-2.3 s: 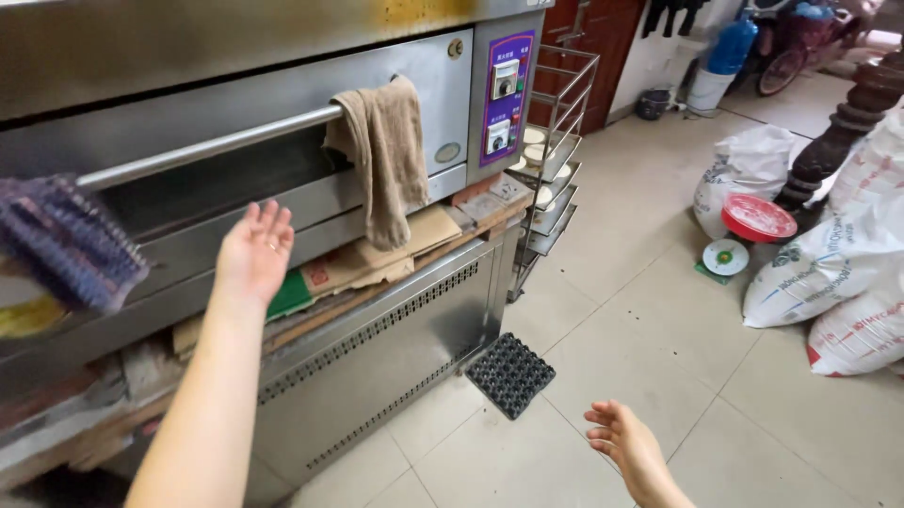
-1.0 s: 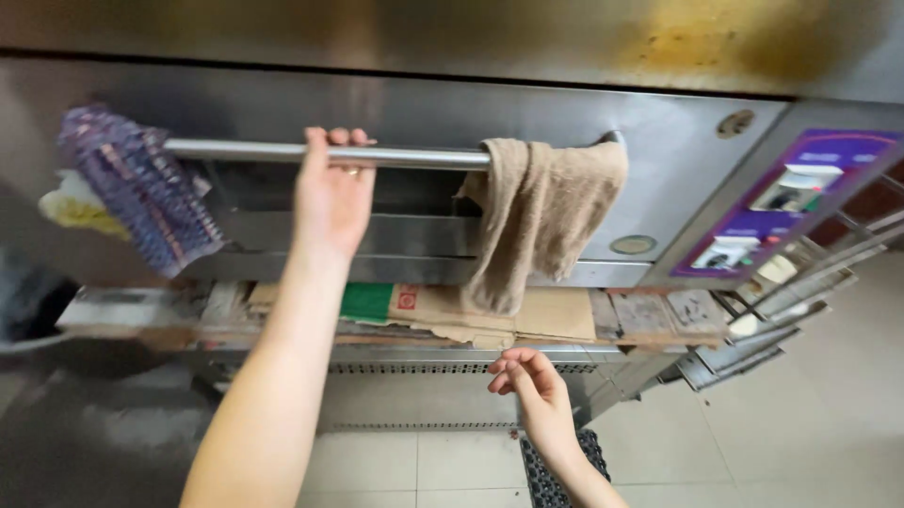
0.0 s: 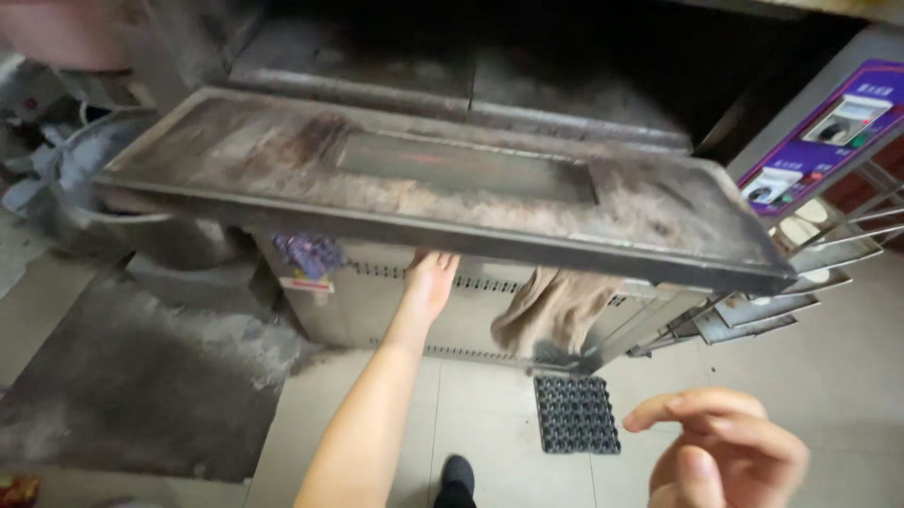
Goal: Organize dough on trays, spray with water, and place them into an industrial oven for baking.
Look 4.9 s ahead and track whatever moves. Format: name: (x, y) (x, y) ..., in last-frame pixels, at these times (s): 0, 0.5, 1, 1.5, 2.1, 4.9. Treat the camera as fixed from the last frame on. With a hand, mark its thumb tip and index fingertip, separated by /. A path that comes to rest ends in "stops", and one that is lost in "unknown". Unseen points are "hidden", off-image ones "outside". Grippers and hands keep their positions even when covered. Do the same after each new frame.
steel oven door with window and bar handle: (455, 176) (389, 253) stops
left hand: (440, 251)/(439, 239) outside outside unknown
right hand: (695, 443)/(720, 425) (377, 476)/(366, 471) outside outside outside outside

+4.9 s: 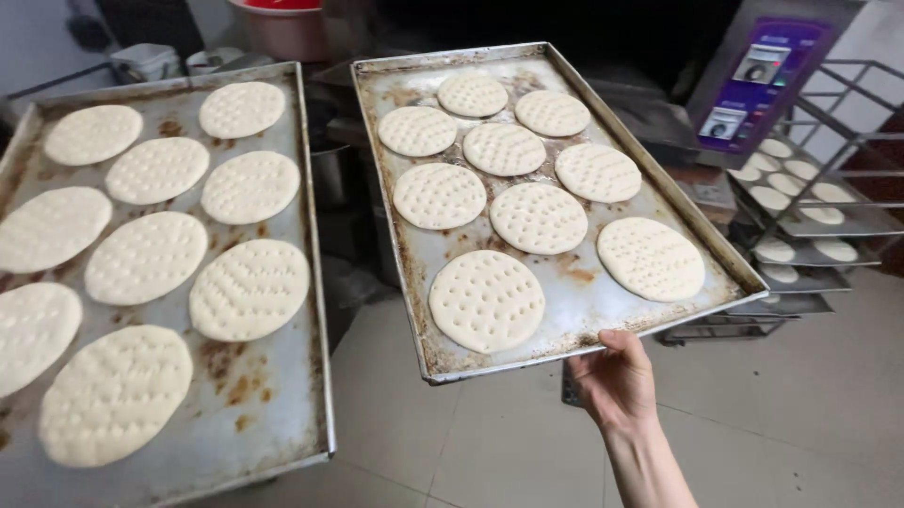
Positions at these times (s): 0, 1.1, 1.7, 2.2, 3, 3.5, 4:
metal baking tray of dough rounds: hidden (382, 119) (407, 87) (416, 75) (454, 60) (465, 58) (460, 48)
metal baking tray of dough rounds: (525, 198) (579, 157) (569, 112) (568, 102) (585, 81) (595, 83) (566, 60)
right hand: (603, 333)/(599, 308) (610, 262)/(616, 266) (590, 188)/(595, 207) (587, 170)/(586, 164) (605, 123)/(604, 125) (609, 108)/(612, 107) (559, 92)/(563, 93)

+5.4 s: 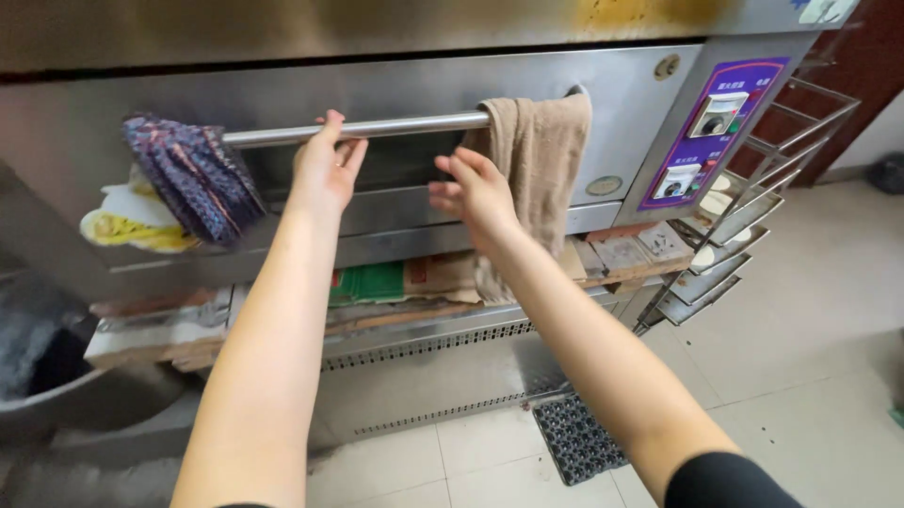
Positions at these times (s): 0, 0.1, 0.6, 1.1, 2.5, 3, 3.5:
steel oven door with window and bar handle: (367, 167) (364, 166) (376, 182) stops
beige towel: (540, 167) (540, 167) (527, 191) (535, 226) hidden hidden hidden
left hand: (334, 115)/(331, 122) (328, 117)/(323, 120) (483, 177)/(462, 143) (468, 299)/(469, 307) outside outside outside
right hand: (462, 160)/(460, 154) (502, 179)/(508, 167) (510, 231)/(577, 194) (555, 244)/(549, 221) outside unknown

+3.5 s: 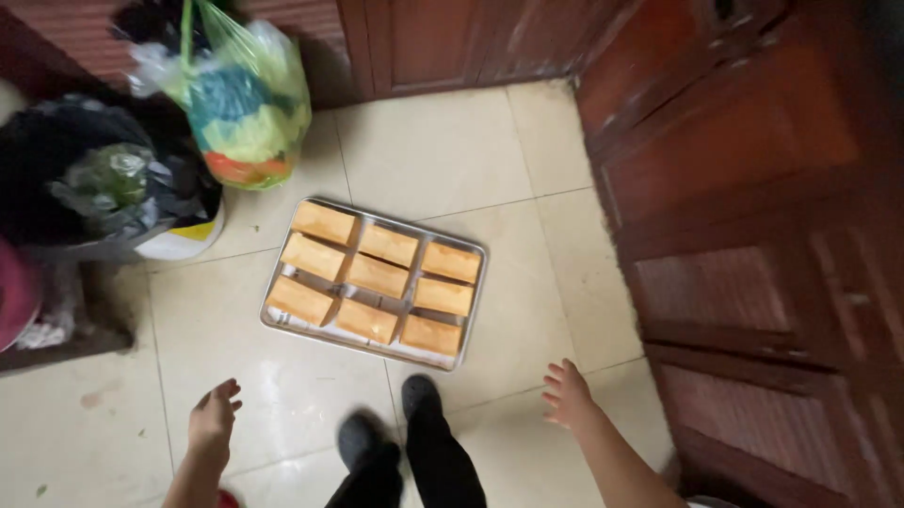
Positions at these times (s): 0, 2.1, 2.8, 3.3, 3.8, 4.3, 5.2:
tray of baked bread loaves: (376, 281) (186, 503) hidden hidden hidden hidden hidden
left hand: (226, 387)/(236, 387) outside unknown
right hand: (568, 367)/(550, 374) (620, 145)/(513, 221) unknown

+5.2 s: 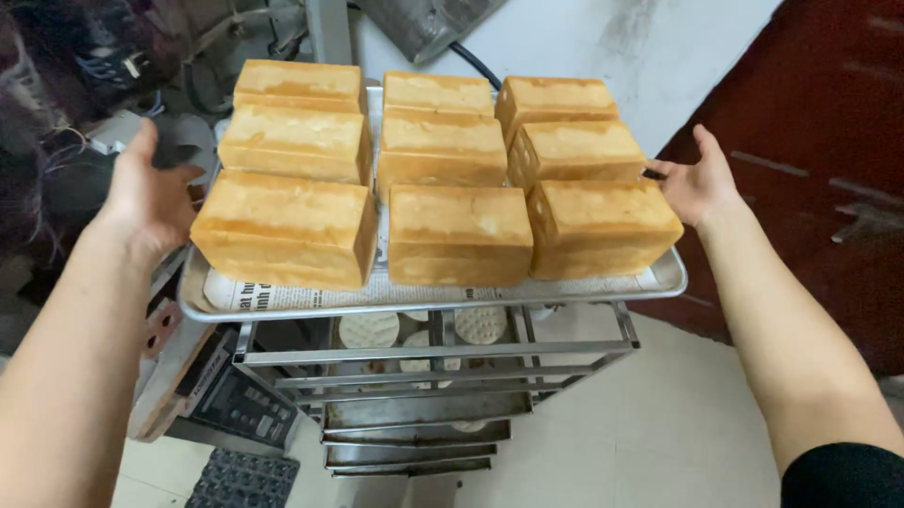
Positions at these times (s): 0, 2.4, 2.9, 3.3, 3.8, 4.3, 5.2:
tray of baked bread loaves: (438, 190) (510, 210) hidden hidden hidden hidden hidden
left hand: (151, 125)/(223, 172) (379, 505)/(390, 501) outside outside outside outside outside
right hand: (697, 126)/(628, 167) outside outside outside outside outside outside

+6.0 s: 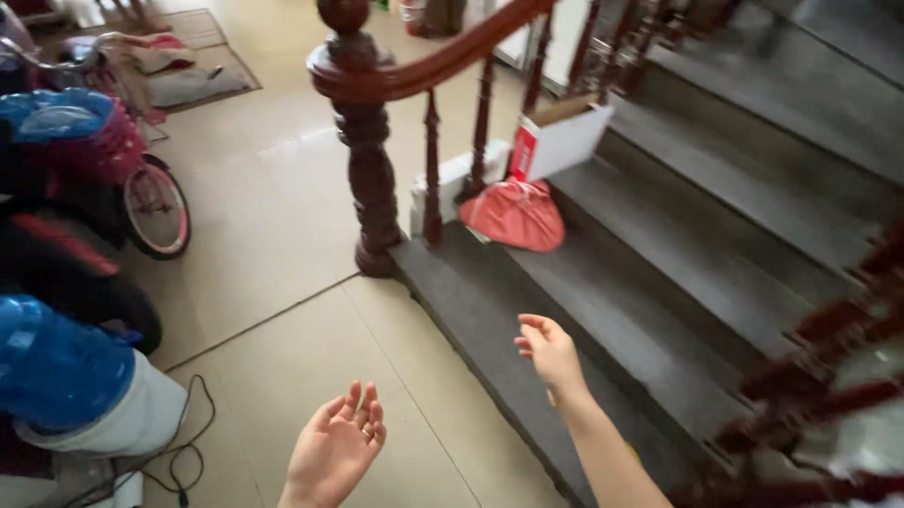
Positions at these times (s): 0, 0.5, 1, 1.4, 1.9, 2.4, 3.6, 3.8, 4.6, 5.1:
left hand: (343, 398)/(358, 385) (326, 423)/(340, 408) (319, 390)/(335, 374) (409, 382)/(424, 368) (562, 279)/(577, 267) (596, 196)/(610, 185) (412, 134)/(421, 123) (407, 99)/(416, 89) (408, 40)/(415, 30) outside
right hand: (527, 323)/(520, 317) (509, 342)/(503, 336) (437, 346)/(430, 341) (504, 300)/(495, 292) (696, 255)/(689, 249) (709, 173)/(701, 170) (518, 110)/(513, 111) (541, 106)/(538, 107) (478, 42)/(473, 43) (463, 34)/(462, 34)

